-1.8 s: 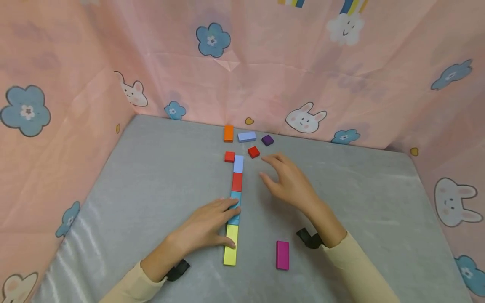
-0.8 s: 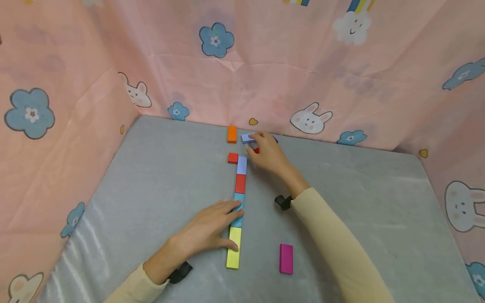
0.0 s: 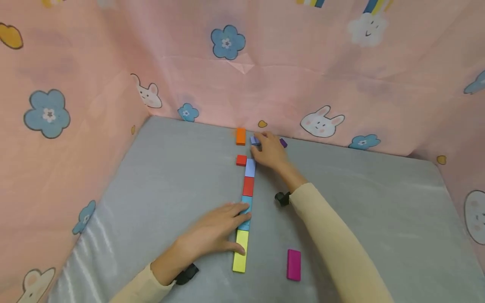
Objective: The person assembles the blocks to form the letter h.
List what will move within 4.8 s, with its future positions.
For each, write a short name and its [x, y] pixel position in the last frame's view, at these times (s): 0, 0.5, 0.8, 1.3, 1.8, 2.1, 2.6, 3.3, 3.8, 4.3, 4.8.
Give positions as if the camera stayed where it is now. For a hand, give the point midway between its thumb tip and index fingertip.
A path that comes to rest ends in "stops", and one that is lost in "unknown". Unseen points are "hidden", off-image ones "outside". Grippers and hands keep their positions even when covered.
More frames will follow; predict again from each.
light blue rectangular block: [255, 141] [260, 145] [260, 146] [261, 148] [265, 144] [270, 151] [279, 183] [297, 222] [299, 231] [299, 235] [298, 238]
right hand: [258, 141] [262, 147] [265, 145] [265, 148] [269, 144] [273, 150] [282, 183] [298, 220] [302, 228] [301, 232] [300, 232]

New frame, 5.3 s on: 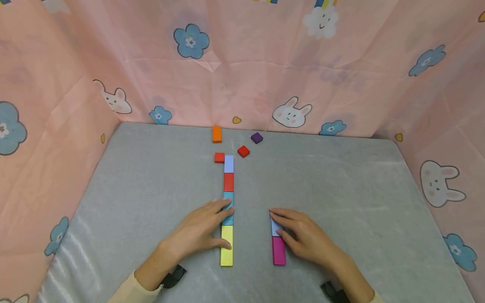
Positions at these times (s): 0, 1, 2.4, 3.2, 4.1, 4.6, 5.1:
right hand: [280, 222] [282, 229] [261, 194] [252, 172] [244, 155] [245, 154] [250, 155]

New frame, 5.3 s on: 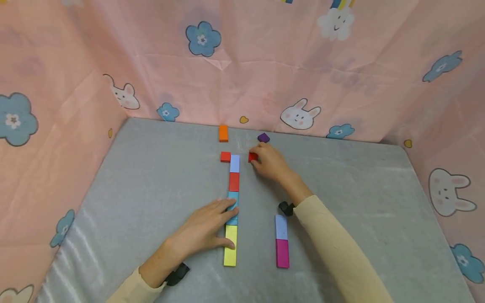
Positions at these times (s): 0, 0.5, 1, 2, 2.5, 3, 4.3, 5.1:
small red square block: [253, 157] [256, 164] [260, 178] [274, 198] [278, 203] [280, 206] stops
right hand: [257, 157] [261, 163] [265, 179] [278, 199] [282, 204] [283, 206] [285, 215] [284, 231]

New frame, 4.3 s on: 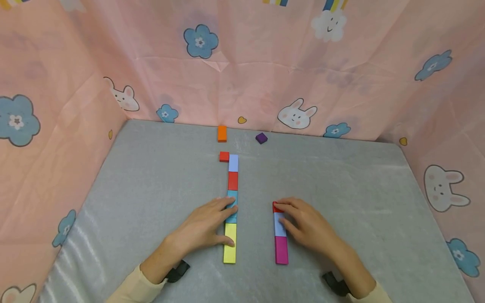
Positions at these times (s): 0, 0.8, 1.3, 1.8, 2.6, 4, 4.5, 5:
right hand: [283, 213] [283, 229] [283, 229] [284, 232] stops

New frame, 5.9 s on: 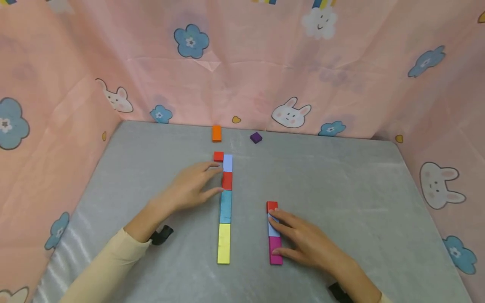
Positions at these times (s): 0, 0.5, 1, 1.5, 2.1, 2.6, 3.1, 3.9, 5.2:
orange rectangular block: [217, 133] [217, 133] [217, 133] [218, 138] [219, 138] [210, 142] [206, 146] [230, 169] [249, 193]
left hand: [231, 180] [224, 154] [221, 143] [224, 140] [223, 140] [217, 145] [215, 148] [242, 170] [260, 192]

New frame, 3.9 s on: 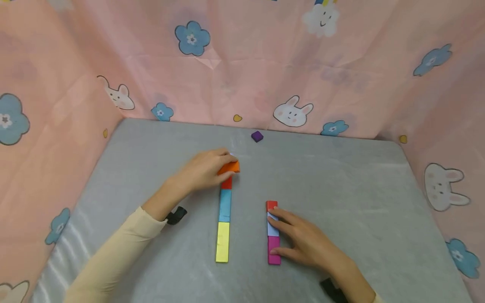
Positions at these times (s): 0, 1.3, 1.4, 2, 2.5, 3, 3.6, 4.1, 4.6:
orange rectangular block: [230, 167] [249, 192] [249, 191] [248, 192] [246, 191] [246, 192] stops
left hand: [242, 168] [260, 191] [260, 192] [258, 193] [257, 192] [256, 192] [252, 181] [233, 169] [228, 157]

